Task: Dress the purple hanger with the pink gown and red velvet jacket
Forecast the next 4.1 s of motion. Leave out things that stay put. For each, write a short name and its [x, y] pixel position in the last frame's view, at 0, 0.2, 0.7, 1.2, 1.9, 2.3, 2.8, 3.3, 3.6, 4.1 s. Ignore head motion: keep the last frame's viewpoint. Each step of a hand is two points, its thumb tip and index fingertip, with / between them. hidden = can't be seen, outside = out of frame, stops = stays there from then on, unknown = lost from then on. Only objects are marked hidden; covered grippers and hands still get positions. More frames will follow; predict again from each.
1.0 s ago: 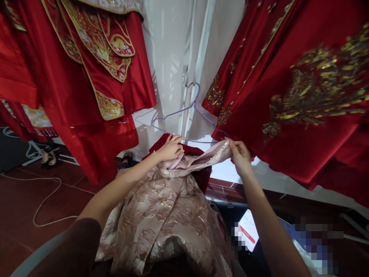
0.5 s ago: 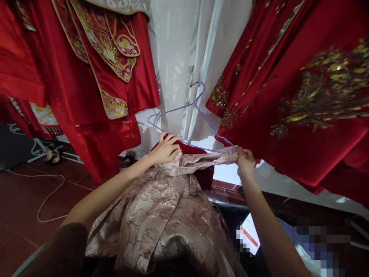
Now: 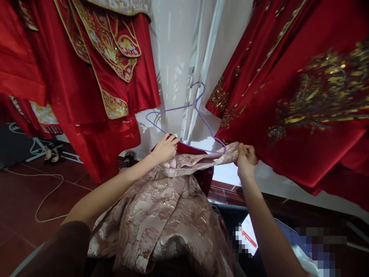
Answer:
pink brocade gown: [166, 209] [166, 209] [168, 206] [165, 204] [164, 203] [165, 204] [166, 203] [166, 204] [166, 204] [163, 202]
red velvet jacket: [187, 149] [187, 149] [187, 149] [187, 149] [187, 149] [187, 149] [187, 149] [175, 143] [174, 142] [143, 139]
left hand: [175, 150]/[176, 149] [175, 149]/[175, 149] [194, 152]/[193, 156] [144, 128]/[145, 130] [144, 127]/[145, 129] [164, 115]/[164, 118] [163, 140]/[163, 139] [160, 152]/[159, 148] [159, 142]/[159, 140] [152, 121]/[154, 118]
right hand: [243, 146]/[241, 150] [244, 146]/[242, 150] [220, 125]/[219, 126] [225, 122]/[224, 126] [224, 123]/[224, 126] [223, 124]/[224, 128] [222, 124]/[222, 128] [223, 124]/[223, 127] [222, 125]/[223, 128] [220, 126]/[220, 129]

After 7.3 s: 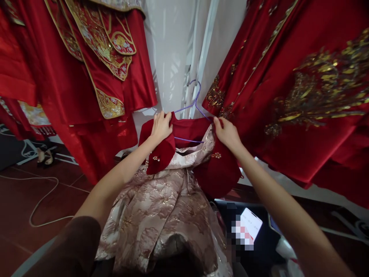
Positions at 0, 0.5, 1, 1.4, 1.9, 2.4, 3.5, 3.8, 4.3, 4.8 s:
purple wire hanger: [190, 119] [193, 107] [194, 104] stops
red velvet jacket: [186, 132] [186, 140] [184, 149] [182, 150] [182, 147] [174, 142] [185, 139] [186, 138] [183, 138] [181, 139]
left hand: [170, 125]/[171, 119] [168, 127]/[168, 122] [181, 139]/[183, 134] [178, 140]/[180, 137] [182, 139]/[182, 138] [178, 138]/[181, 136] [180, 138]/[181, 141] [188, 154]/[187, 156] [179, 154]/[179, 157] [165, 148]/[162, 143]
right hand: [211, 120]/[212, 126] [191, 134]/[199, 132] [187, 137]/[187, 136] [184, 141]/[185, 138] [184, 139]/[184, 136] [180, 136]/[182, 134] [186, 145]/[189, 144] [196, 141]/[196, 141] [179, 157]/[182, 152] [177, 152]/[182, 149]

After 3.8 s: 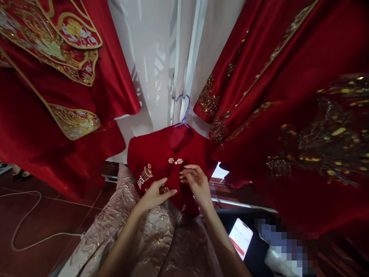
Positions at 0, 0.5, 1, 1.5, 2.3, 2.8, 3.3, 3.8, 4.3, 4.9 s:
red velvet jacket: [174, 165] [171, 165] [168, 166] [168, 162] stops
left hand: [176, 189]/[175, 187] [165, 190]/[166, 191] [150, 173]/[147, 168] [153, 175]/[153, 169] [152, 176]/[152, 169] [150, 176]/[151, 173] [150, 191]/[144, 191] [147, 190]/[144, 188] [148, 193]/[150, 190] [147, 194]/[151, 191]
right hand: [185, 172]/[186, 169] [166, 191]/[171, 183] [163, 190]/[169, 182] [157, 172]/[160, 167] [155, 174]/[157, 169] [155, 173]/[157, 169] [168, 194]/[166, 193] [165, 199]/[166, 193] [156, 205]/[158, 200] [158, 200]/[162, 198]

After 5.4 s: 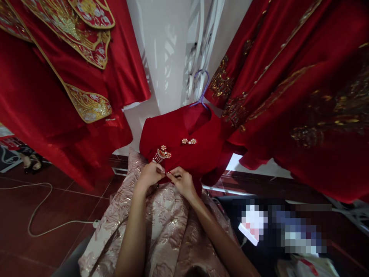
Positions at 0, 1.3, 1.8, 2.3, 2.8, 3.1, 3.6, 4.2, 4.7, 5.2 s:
left hand: [163, 176]/[165, 174] [163, 178]/[166, 177] [164, 177]/[165, 175] [165, 179]/[166, 175] [171, 178]/[168, 178] [176, 165]/[173, 170] [168, 153]/[170, 153] [170, 156]/[167, 156] [175, 154]/[176, 155] [194, 141]/[195, 140]
right hand: [168, 175]/[170, 175] [169, 176]/[170, 175] [179, 178]/[177, 173] [175, 176]/[175, 172] [171, 181]/[173, 175] [175, 180]/[180, 178] [180, 180]/[185, 179] stops

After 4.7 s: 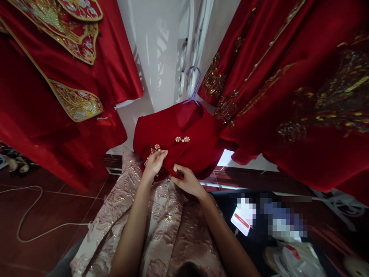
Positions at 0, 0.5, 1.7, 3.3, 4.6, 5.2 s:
purple wire hanger: [193, 98] [193, 98] [193, 98] [189, 119] [191, 116] [187, 120]
pink brocade gown: [163, 222] [163, 222] [163, 222] [163, 209] [166, 211] [165, 214]
red velvet jacket: [178, 143] [180, 147] [179, 152] [130, 168] stops
left hand: [169, 152]/[170, 153] [187, 138]/[187, 137] [170, 129]/[173, 118] [143, 151]/[139, 125] [193, 150]/[189, 151] [190, 160]/[187, 160]
right hand: [173, 178]/[177, 178] [173, 178]/[179, 178] [187, 122]/[186, 117] [226, 123]/[224, 126] [228, 138]/[225, 138] [248, 134]/[248, 137]

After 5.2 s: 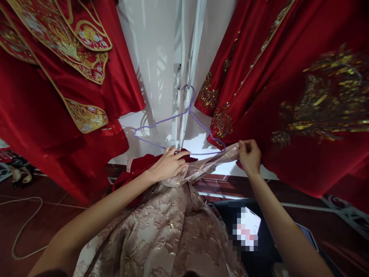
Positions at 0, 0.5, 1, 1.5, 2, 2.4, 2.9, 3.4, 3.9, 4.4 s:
left hand: [188, 167]/[186, 168] [187, 166]/[185, 168] [183, 163]/[183, 166] [178, 158]/[179, 163] [190, 162]/[189, 169] [191, 162]/[189, 170] [192, 164]/[190, 170] [164, 141]/[162, 149] [143, 139]/[140, 146] [144, 136]/[143, 143]

